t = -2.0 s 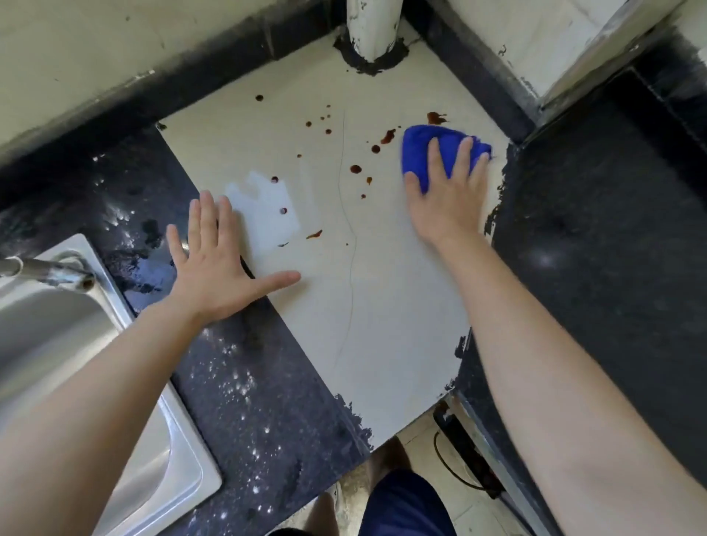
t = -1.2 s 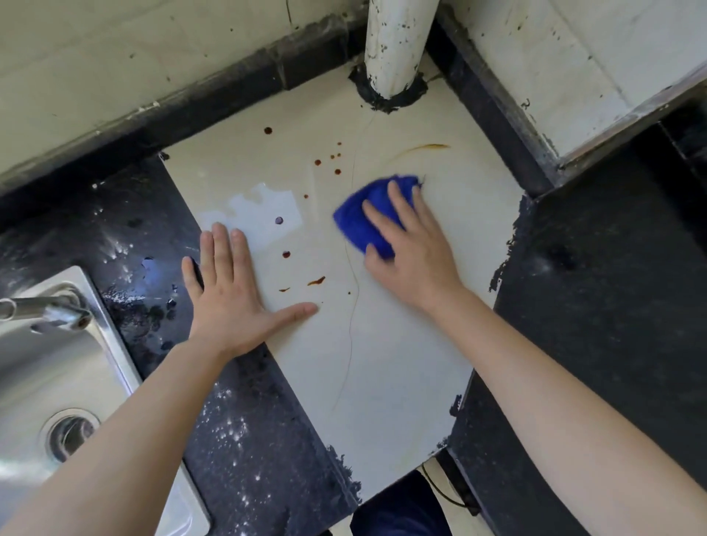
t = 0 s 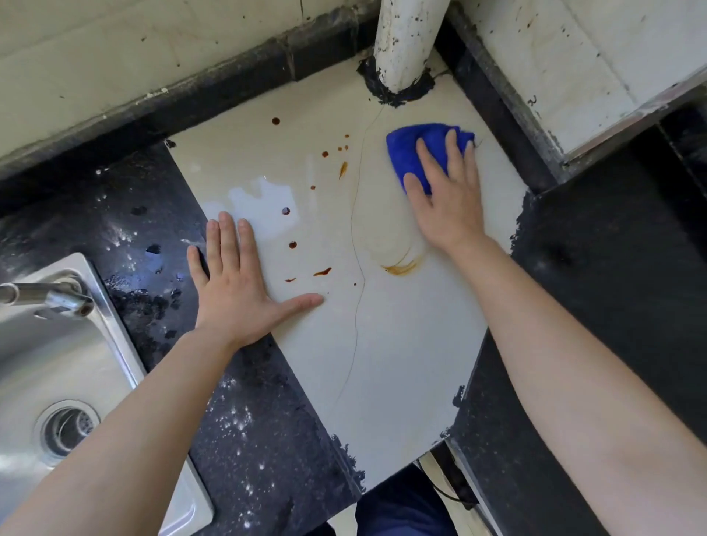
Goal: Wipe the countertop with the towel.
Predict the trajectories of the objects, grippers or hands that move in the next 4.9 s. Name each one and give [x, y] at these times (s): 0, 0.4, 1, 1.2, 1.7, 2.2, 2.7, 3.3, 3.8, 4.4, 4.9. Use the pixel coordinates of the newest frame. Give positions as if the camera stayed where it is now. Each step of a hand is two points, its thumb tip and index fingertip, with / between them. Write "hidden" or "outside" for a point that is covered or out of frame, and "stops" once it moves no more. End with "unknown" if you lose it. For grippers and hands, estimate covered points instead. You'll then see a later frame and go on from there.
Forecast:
blue towel: [425, 155] [404, 226] [388, 285] [441, 159] [356, 214] [248, 165] [215, 135] [300, 121] [331, 307] [337, 317] [337, 146]
left hand: [323, 292]/[238, 218] [324, 293]/[240, 218] [323, 295]/[241, 219] [325, 293]/[240, 218] [307, 297]/[239, 216] [282, 315]/[195, 233] [283, 311]/[193, 230] [282, 311]/[193, 231] [283, 334]/[199, 233] [280, 338]/[210, 232] [286, 337]/[215, 232]
right hand: [410, 177]/[422, 144] [408, 257]/[401, 217] [385, 323]/[385, 278] [423, 176]/[443, 144] [359, 243]/[352, 203] [250, 196]/[244, 156] [199, 163]/[207, 125] [289, 144]/[291, 106] [344, 339]/[319, 309] [333, 354]/[330, 310] [324, 167]/[335, 127]

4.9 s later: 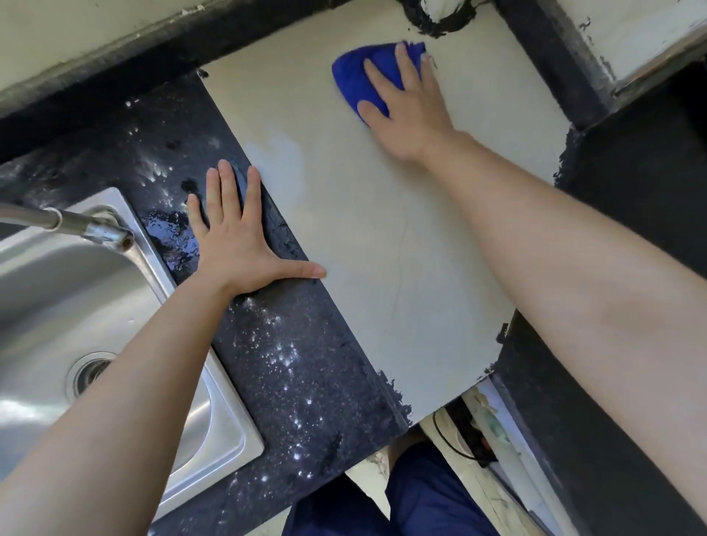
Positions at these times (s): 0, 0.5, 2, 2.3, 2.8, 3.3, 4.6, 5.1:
blue towel: [376, 77] [396, 233] [451, 284] [365, 198] [330, 247] [163, 109] [194, 244] [161, 171]
left hand: [331, 271]/[253, 165] [332, 271]/[242, 166] [371, 373]/[332, 297] [359, 358]/[325, 298] [221, 311]/[155, 285] [218, 308]/[160, 281] [222, 312]/[164, 284] [210, 309]/[158, 281]
right hand: [363, 98]/[372, 58] [407, 265]/[388, 234] [451, 318]/[441, 272] [355, 229]/[355, 184] [325, 282]/[320, 233] [138, 142]/[147, 101] [208, 276]/[185, 244] [166, 202]/[154, 163]

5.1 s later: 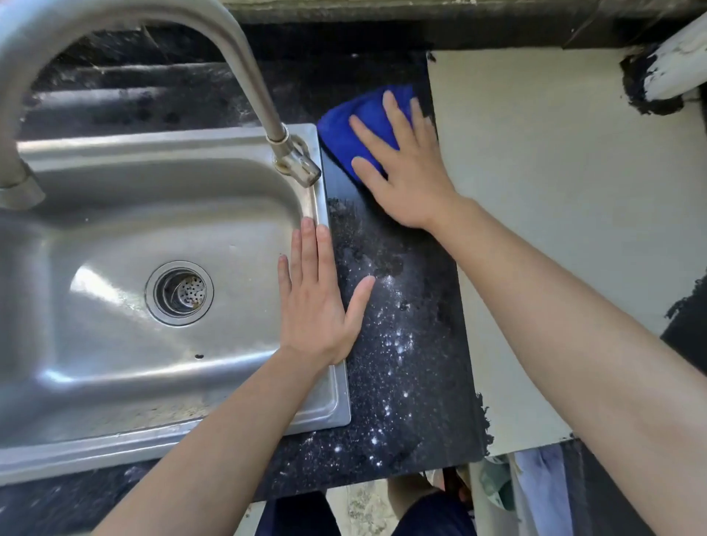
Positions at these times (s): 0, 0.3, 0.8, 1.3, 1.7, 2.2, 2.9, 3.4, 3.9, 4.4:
blue towel: [367, 130] [396, 227] [372, 312] [399, 178] [417, 297] [377, 362] [416, 428] [373, 391] [453, 442] [357, 464]
left hand: [364, 274]/[319, 227] [366, 276]/[322, 229] [309, 365]/[276, 322] [330, 383]/[289, 336] [328, 381]/[287, 341] [326, 384]/[286, 346] [328, 412]/[308, 358] [317, 508]/[291, 449] [327, 510]/[293, 448] [171, 517]/[102, 484]
right hand: [360, 160]/[359, 120] [397, 257]/[388, 213] [367, 352]/[354, 303] [381, 211]/[390, 159] [398, 330]/[406, 279] [372, 403]/[367, 352] [398, 459]/[409, 408] [359, 422]/[369, 372] [428, 469]/[444, 416] [355, 501]/[351, 447]

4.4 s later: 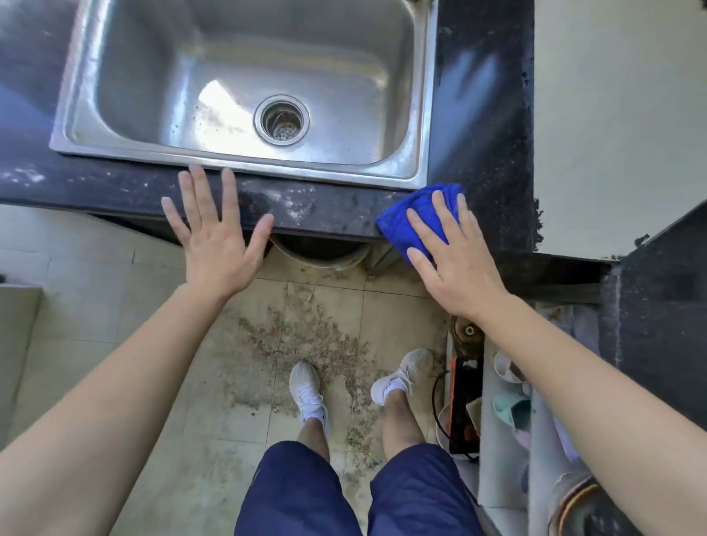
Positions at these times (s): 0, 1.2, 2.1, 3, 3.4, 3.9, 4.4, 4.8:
blue towel: [420, 220] [350, 212] [103, 195] [49, 193] [123, 203] outside outside outside
left hand: [267, 219]/[226, 172] [201, 205]/[171, 171] [26, 213]/outside outside outside outside outside outside
right hand: [412, 249]/[415, 211] [336, 233]/[348, 200] [106, 225]/[97, 188] [64, 228]/[47, 193] [138, 234]/[112, 199] outside outside outside

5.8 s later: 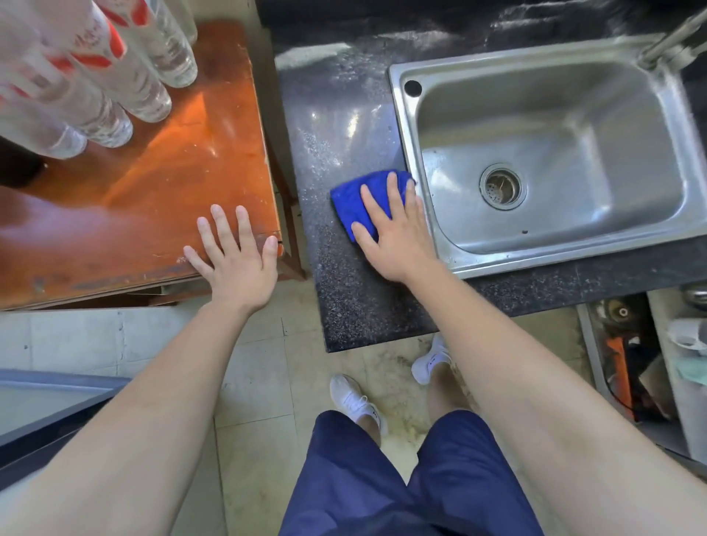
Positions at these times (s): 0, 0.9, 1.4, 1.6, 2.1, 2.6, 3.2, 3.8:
blue towel: [370, 202] [310, 182] [360, 143] [332, 169] [371, 249] [323, 247] [307, 137] [357, 181]
left hand: [268, 240]/[240, 210] [265, 237]/[236, 207] [268, 239]/[238, 209] [265, 238]/[235, 210] [267, 237]/[237, 209] [267, 239]/[237, 211] [266, 238]/[237, 209] [258, 141]/[232, 115]
right hand: [359, 223]/[370, 186] [300, 210]/[303, 176] [345, 161]/[356, 127] [322, 192]/[328, 156] [361, 278]/[364, 239] [311, 277]/[317, 239] [291, 160]/[299, 124] [355, 206]/[350, 172]

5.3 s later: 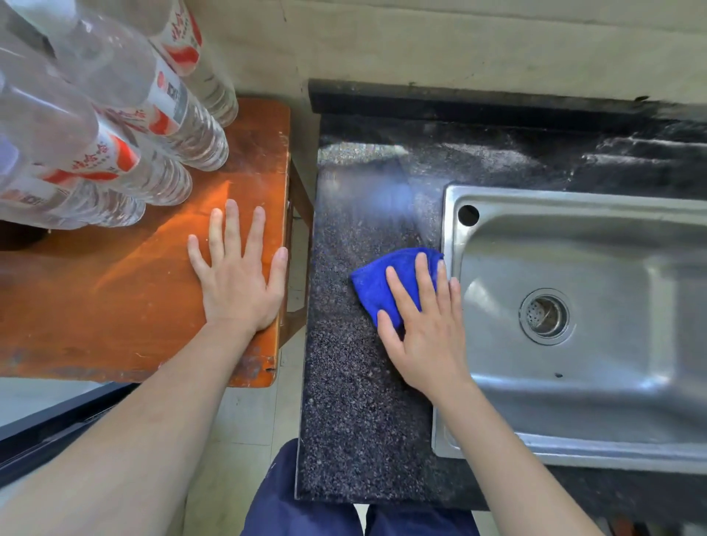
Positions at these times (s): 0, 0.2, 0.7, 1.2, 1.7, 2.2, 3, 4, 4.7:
blue towel: [395, 286] [398, 194] [403, 220] [358, 264] [352, 232] [369, 457] [638, 501] [700, 501] outside
left hand: [277, 249]/[254, 210] [276, 246]/[253, 207] [277, 248]/[254, 209] [275, 248]/[252, 211] [273, 245]/[250, 208] [319, 305]/[293, 252] [561, 485]/[548, 422] [638, 396]/[623, 334] outside
right hand: [384, 313]/[393, 272] [382, 216]/[397, 179] [395, 245]/[408, 207] [353, 294]/[362, 251] [329, 259]/[349, 222] [345, 493]/[371, 448] [616, 528]/[637, 478] outside/[699, 510] outside

